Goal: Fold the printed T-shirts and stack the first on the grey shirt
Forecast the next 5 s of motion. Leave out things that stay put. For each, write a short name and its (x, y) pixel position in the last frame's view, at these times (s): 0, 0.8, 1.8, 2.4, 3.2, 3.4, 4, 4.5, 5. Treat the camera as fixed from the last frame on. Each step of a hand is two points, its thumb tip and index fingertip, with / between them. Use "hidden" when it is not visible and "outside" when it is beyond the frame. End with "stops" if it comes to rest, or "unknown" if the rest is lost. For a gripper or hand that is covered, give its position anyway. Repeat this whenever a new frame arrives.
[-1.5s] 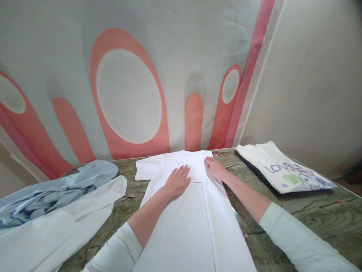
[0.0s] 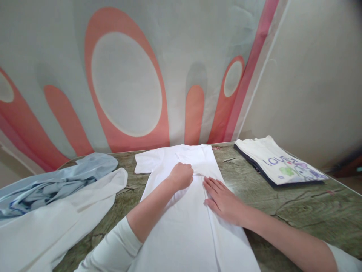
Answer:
white T-shirt: (189, 204) (195, 202) (203, 198) (198, 195) (194, 198) (192, 197) (194, 193) (191, 196) (188, 197)
left hand: (192, 175)/(191, 175) (210, 176)/(212, 167) (209, 164)/(207, 157) (189, 177)/(190, 168) (190, 198)/(191, 182) (190, 198)/(191, 182) (189, 198)/(190, 182) (172, 198)/(173, 185) (149, 184)/(141, 176)
right hand: (206, 201)/(203, 184) (213, 222)/(204, 195) outside/(255, 226) (215, 186)/(210, 172) (206, 205)/(205, 186) (195, 187)/(194, 172) (191, 157)/(193, 150) stops

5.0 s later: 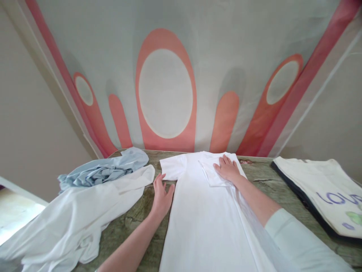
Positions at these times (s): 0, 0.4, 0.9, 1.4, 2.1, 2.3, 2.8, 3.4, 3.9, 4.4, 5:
white T-shirt: (206, 206) (206, 209) (214, 211) (214, 216) (233, 223) (233, 221) (235, 226) (229, 212) (231, 209) (233, 210) (234, 211)
left hand: (172, 185)/(167, 176) (164, 176)/(160, 172) (165, 166)/(162, 163) (172, 161)/(169, 154) (228, 152)/(225, 149) unknown
right hand: (216, 164)/(220, 158) (216, 164)/(220, 159) (173, 265)/(154, 259) outside outside outside outside unknown

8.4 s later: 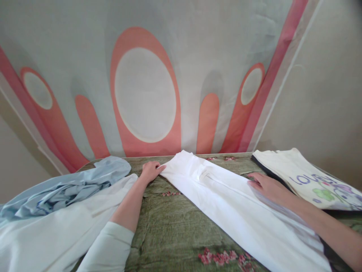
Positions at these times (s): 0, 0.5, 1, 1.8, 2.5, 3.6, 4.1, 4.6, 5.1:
left hand: (165, 165)/(160, 170) (163, 164)/(163, 162) (165, 164)/(166, 160) (166, 163)/(167, 159) (164, 164)/(166, 161) (177, 166)/(178, 164) (202, 173)/(198, 173) (195, 164)/(195, 168) (201, 186)/(203, 175)
right hand: (251, 182)/(248, 177) (277, 196)/(273, 190) (275, 236)/(282, 242) (281, 243)/(275, 238) (282, 241)/(273, 230) (278, 240)/(274, 236) (279, 239)/(274, 234) (281, 240)/(274, 235) (285, 244)/(275, 233)

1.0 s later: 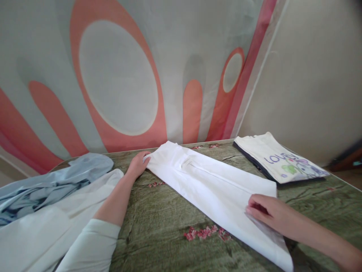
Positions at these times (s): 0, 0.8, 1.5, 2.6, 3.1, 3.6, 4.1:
left hand: (150, 158)/(151, 154) (150, 157)/(152, 153) (149, 158)/(151, 155) (162, 158)/(163, 156) (187, 163)/(184, 163) (180, 155)/(180, 159) (186, 175)/(188, 165)
right hand: (249, 210)/(254, 214) (252, 214)/(248, 211) (254, 212)/(247, 205) (250, 212)/(248, 210) (251, 212)/(248, 208) (253, 212)/(248, 209) (256, 215)/(249, 207)

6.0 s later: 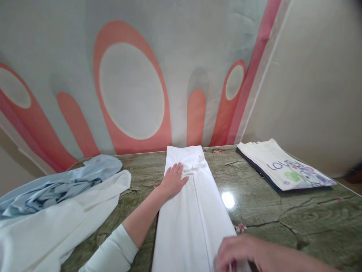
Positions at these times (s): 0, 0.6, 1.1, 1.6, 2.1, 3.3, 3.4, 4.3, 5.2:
white T-shirt: (190, 202) (191, 195) (191, 195) (190, 193) (190, 192) (191, 187) (191, 187) (190, 187) (191, 191)
left hand: (187, 177)/(184, 167) (183, 177)/(181, 172) (183, 176)/(185, 173) (187, 179)/(184, 167) (182, 180)/(185, 170) (188, 181)/(188, 170) (188, 182)/(188, 170) (179, 174)/(176, 167) (170, 167)/(166, 158)

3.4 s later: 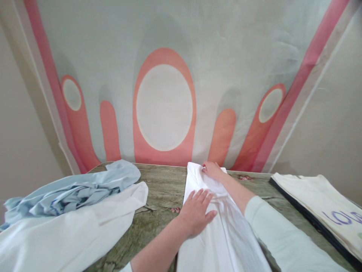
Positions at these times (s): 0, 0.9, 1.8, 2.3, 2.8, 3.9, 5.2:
left hand: (217, 212)/(215, 195) (203, 199)/(199, 187) (192, 186)/(188, 175) (189, 175)/(188, 169) (193, 169)/(194, 164) (187, 165)/(185, 166) (190, 167)/(192, 166)
right hand: (205, 169)/(204, 166) (222, 173)/(221, 168) (221, 223)/(214, 203) (209, 190)/(207, 181) (219, 181)/(218, 175) (217, 185)/(218, 177) (226, 177)/(225, 178)

